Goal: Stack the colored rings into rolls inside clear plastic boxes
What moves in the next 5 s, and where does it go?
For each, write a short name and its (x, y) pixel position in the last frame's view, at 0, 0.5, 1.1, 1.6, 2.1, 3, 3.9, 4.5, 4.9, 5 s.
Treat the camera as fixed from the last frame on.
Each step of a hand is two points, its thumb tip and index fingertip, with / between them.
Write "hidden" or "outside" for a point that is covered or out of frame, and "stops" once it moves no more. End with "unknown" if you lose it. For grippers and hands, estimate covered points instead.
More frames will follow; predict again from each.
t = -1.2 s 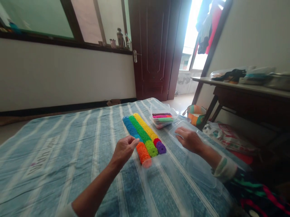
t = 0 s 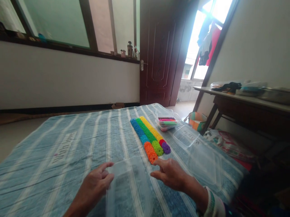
clear plastic box: (129, 187) (121, 188) (118, 187) (117, 188) (120, 189) (123, 191) stops
left hand: (116, 173)/(116, 165) (101, 174)/(98, 179) (102, 170)/(101, 178) (100, 173)/(95, 185) (104, 170)/(100, 181) (104, 176)/(101, 185) (105, 176)/(102, 187) stops
right hand: (152, 175)/(152, 169) (141, 182)/(139, 175) (139, 169)/(137, 171) (155, 162)/(154, 155) (155, 162)/(152, 158) (155, 165)/(154, 157) (155, 165)/(162, 160) (157, 162)/(156, 155) (157, 162)/(156, 158) (157, 162)/(156, 158)

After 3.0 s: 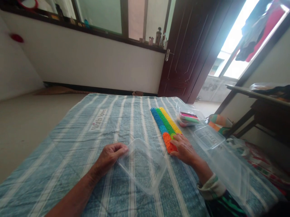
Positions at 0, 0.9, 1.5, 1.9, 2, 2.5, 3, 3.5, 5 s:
clear plastic box: (142, 165) (143, 165) (143, 166) (143, 166) (143, 166) (145, 172) (148, 168) (145, 171) (144, 161)
bunch of orange rings: (171, 148) (172, 150) (172, 148) (172, 149) (171, 149) (170, 148) (134, 165) (123, 169) (126, 163)
left hand: (129, 148)/(125, 155) (129, 149)/(125, 156) (130, 148)/(126, 156) (130, 149)/(126, 156) (130, 149)/(126, 156) (130, 153)/(123, 161) (128, 154)/(119, 161) (126, 158)/(122, 164) (127, 158)/(128, 153)
right hand: (170, 153)/(170, 146) (171, 153)/(178, 150) (173, 151)/(172, 145) (173, 151)/(172, 147) (173, 150)/(172, 147) (172, 150)/(174, 150) (139, 163)/(137, 165) (134, 163)/(124, 172) (169, 141)/(166, 139)

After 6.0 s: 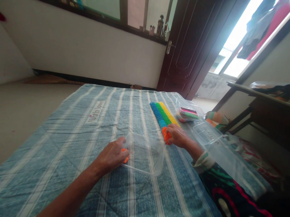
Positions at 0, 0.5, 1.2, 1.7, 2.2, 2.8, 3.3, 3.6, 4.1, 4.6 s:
clear plastic box: (143, 154) (144, 155) (147, 161) (147, 161) (147, 163) (144, 159) (145, 158) stops
bunch of orange rings: (167, 137) (166, 141) (134, 161) (129, 159) stops
bunch of orange rings: (165, 130) (165, 130) (165, 130) (165, 130) (165, 130) (165, 130) (167, 133) (167, 133) (166, 134) (166, 136)
left hand: (125, 151)/(126, 146) (126, 152)/(127, 146) (129, 154)/(129, 150) (129, 158)/(131, 150) (131, 158)/(130, 152) (131, 154)/(129, 151) (129, 154)/(129, 149) stops
right hand: (169, 140)/(167, 136) (167, 142)/(167, 141) (136, 163)/(134, 161) (133, 161)/(130, 158) (130, 160)/(125, 159) (137, 150)/(133, 144) (167, 136)/(166, 130) (167, 138)/(166, 131) (167, 135)/(165, 130) (166, 137)/(164, 133)

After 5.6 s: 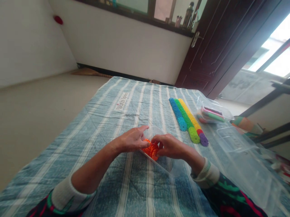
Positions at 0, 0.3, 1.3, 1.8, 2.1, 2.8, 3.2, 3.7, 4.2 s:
clear plastic box: (164, 153) (164, 153) (160, 152) (160, 150) (160, 149) (161, 148) (160, 147) stops
bunch of orange rings: (147, 146) (147, 146) (151, 151) (151, 149) stops
left hand: (147, 144)/(149, 129) (148, 143)/(154, 130) (152, 158)/(158, 147) (151, 153)/(157, 145) (151, 154)/(159, 145) (151, 152)/(158, 148) (151, 152)/(159, 149) (151, 151)/(156, 149) (152, 152)/(156, 150)
right hand: (158, 154)/(152, 148) (157, 151)/(151, 146) (153, 151)/(150, 135) (157, 148)/(149, 135) (157, 148)/(149, 136) (158, 151)/(150, 144) (154, 156)/(151, 146) (152, 155)/(153, 147) (162, 150)/(157, 140)

